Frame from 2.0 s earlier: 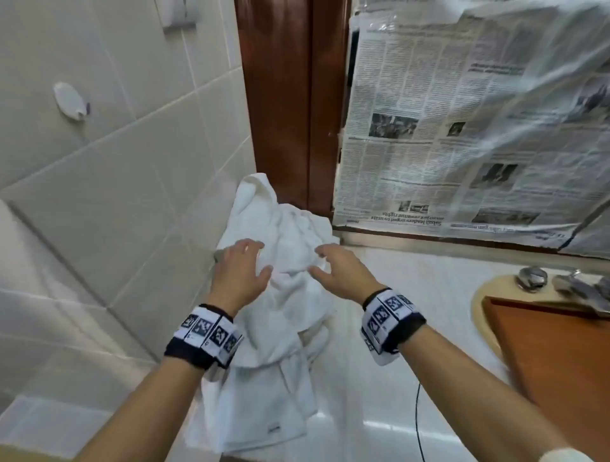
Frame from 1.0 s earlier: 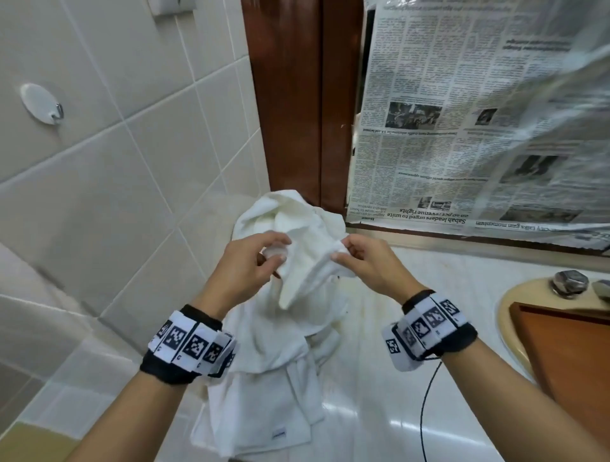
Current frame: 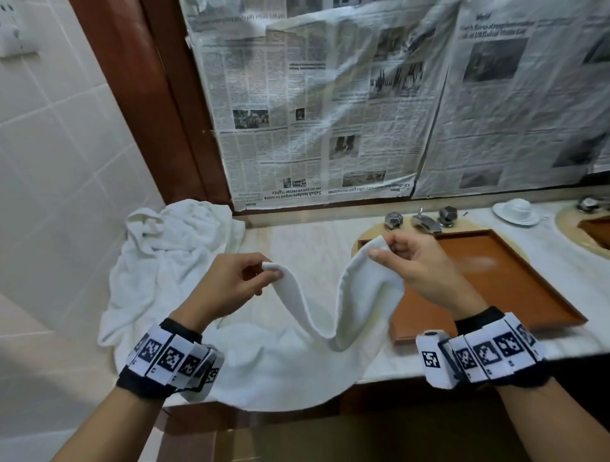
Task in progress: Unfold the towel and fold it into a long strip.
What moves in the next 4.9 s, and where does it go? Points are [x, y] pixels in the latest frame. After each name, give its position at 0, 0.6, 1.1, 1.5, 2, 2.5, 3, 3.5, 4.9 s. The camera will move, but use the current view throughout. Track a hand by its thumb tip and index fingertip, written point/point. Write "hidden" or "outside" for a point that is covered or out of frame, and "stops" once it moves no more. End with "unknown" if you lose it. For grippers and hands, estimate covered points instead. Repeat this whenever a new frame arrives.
white hand towel: [310, 348] [295, 371] [305, 387] [326, 413] [317, 380] [299, 330] [298, 319] [299, 297] [305, 283]
left hand: [276, 273]/[274, 279] [252, 334]/[246, 347] [270, 364]/[255, 385] [280, 350]/[273, 370] [221, 308]/[227, 311] [202, 230]/[208, 236] [205, 209]/[209, 216] [223, 202]/[222, 211] [259, 234]/[252, 237]
right hand: [373, 251]/[372, 253] [338, 325]/[345, 335] [342, 358]/[348, 366] [354, 346]/[358, 353] [387, 293]/[387, 297] [393, 222]/[395, 228] [381, 194]/[383, 201] [366, 193]/[370, 198] [339, 227]/[342, 230]

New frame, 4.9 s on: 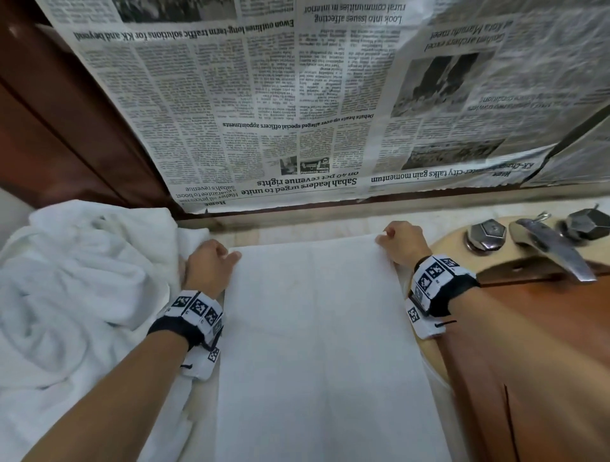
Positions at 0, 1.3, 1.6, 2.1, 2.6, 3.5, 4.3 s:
white hand towel: [322, 357] [325, 386] [328, 380] [326, 388] [336, 406] [278, 393] [277, 389]
left hand: [237, 252]/[225, 257] [386, 287]/[397, 274] [388, 279]/[391, 279] [376, 276]/[378, 280] [394, 284]/[399, 286] [245, 291]/[236, 286] [242, 298]/[242, 279]
right hand: [382, 238]/[387, 244] [398, 374]/[402, 348] [386, 374]/[399, 350] [397, 351]/[402, 348] [418, 355]/[424, 365] [245, 364]/[247, 357] [275, 327]/[281, 305]

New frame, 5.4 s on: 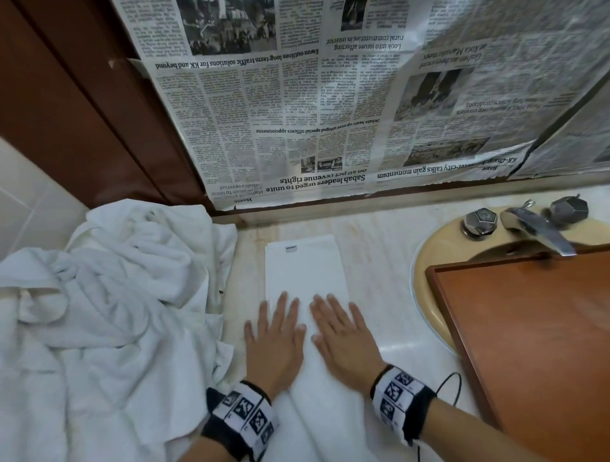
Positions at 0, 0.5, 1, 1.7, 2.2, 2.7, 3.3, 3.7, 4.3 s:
white hand towel: [313, 367] [325, 364] [334, 351] [334, 375] [335, 389] [317, 414] [314, 406] [315, 380] [316, 362]
left hand: [301, 326]/[296, 299] [305, 316]/[293, 289] [309, 294]/[299, 272] [300, 337]/[300, 309] [301, 348]/[307, 345] [282, 357]/[293, 357] [273, 369]/[276, 356] [291, 347]/[294, 318] [300, 310]/[297, 285]
right hand: [316, 334]/[316, 307] [336, 318]/[338, 288] [339, 288]/[338, 264] [349, 342]/[343, 311] [362, 400]/[370, 403] [300, 428]/[305, 407] outside/[291, 461] [303, 367]/[307, 336] [311, 316]/[310, 289]

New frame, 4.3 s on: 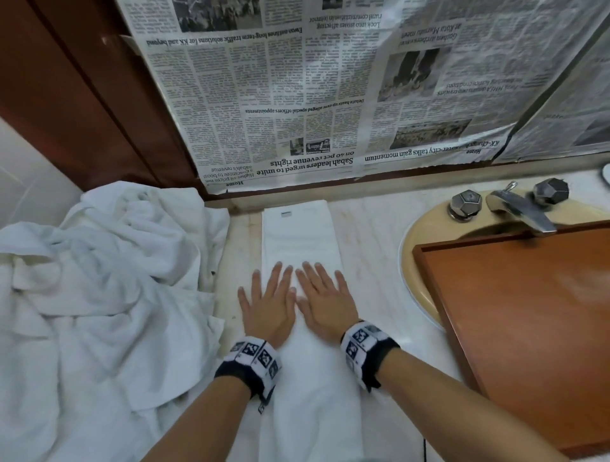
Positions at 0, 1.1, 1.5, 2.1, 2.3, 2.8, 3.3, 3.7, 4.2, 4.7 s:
white hand towel: [307, 338] [308, 327] [307, 309] [307, 318] [310, 325] [320, 318] [325, 323] [325, 341] [331, 363] [326, 366]
left hand: [291, 288]/[289, 265] [296, 271]/[295, 250] [279, 245]/[269, 228] [285, 288]/[275, 265] [289, 323]/[279, 301] [297, 273]/[283, 252] [293, 267]/[280, 248] [289, 333]/[282, 315] [285, 344]/[282, 336] [284, 357]/[282, 348]
right hand: [301, 293]/[301, 270] [304, 288]/[302, 268] [313, 247]/[316, 226] [319, 306]/[323, 287] [324, 335]/[332, 308] [330, 270]/[334, 246] [330, 262]/[333, 240] [340, 356]/[344, 343] [313, 437]/[323, 439] [337, 366]/[346, 347]

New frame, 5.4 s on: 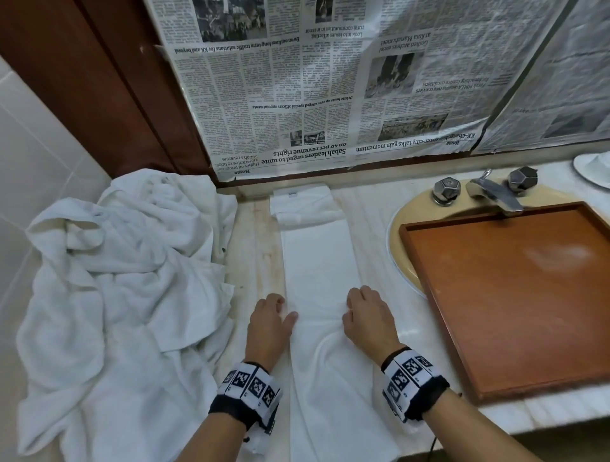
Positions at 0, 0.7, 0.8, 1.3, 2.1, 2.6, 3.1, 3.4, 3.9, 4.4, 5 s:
white hand towel: [324, 314] [326, 306] [327, 304] [326, 298] [322, 296] [324, 294] [329, 302] [328, 305] [324, 313] [328, 314] [337, 325]
left hand: [293, 311]/[284, 303] [316, 289]/[314, 266] [315, 292]/[313, 270] [309, 268]/[307, 248] [304, 287]/[296, 265] [305, 286]/[298, 267] [308, 327]/[296, 302] [304, 350]/[296, 324] [323, 418]/[325, 377] [329, 422]/[327, 411] [322, 445]/[316, 436]
right hand: [352, 310]/[351, 306] [328, 298]/[326, 273] [335, 292]/[336, 267] [323, 271]/[321, 251] [345, 280]/[344, 258] [338, 283]/[334, 264] [359, 326]/[365, 297] [372, 355]/[370, 342] [382, 419]/[381, 388] [392, 421]/[389, 408] [404, 446]/[407, 442]

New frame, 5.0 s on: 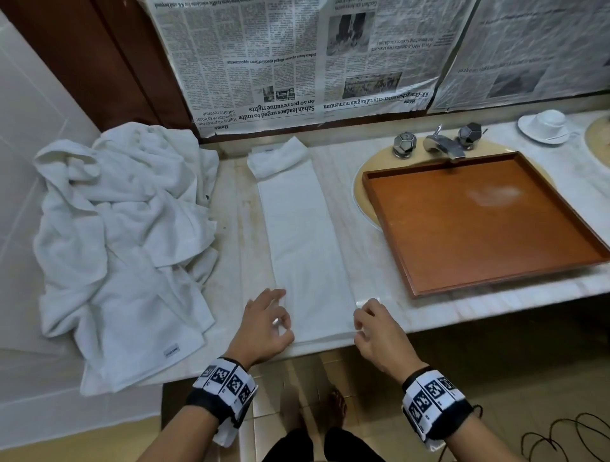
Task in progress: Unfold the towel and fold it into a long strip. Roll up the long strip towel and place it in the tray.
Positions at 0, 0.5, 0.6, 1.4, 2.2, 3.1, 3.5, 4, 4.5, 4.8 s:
white hand towel: [303, 246] [302, 245] [301, 245] [301, 243] [299, 246] [306, 244] [305, 246] [305, 240] [304, 237] [304, 232]
left hand: [291, 336]/[286, 330] [298, 344]/[295, 317] [297, 343]/[292, 308] [290, 281]/[284, 261] [293, 306]/[289, 284] [318, 354]/[313, 332] [296, 349]/[304, 340] [295, 320]/[289, 310] [309, 329]/[300, 317] [297, 305]/[293, 302]
right hand: [356, 334]/[357, 329] [335, 317]/[333, 293] [339, 320]/[342, 289] [322, 280]/[321, 257] [340, 308]/[341, 291] [351, 339]/[334, 322] [349, 330]/[342, 324] [351, 312]/[347, 311] [347, 319]/[347, 313] [346, 292]/[346, 295]

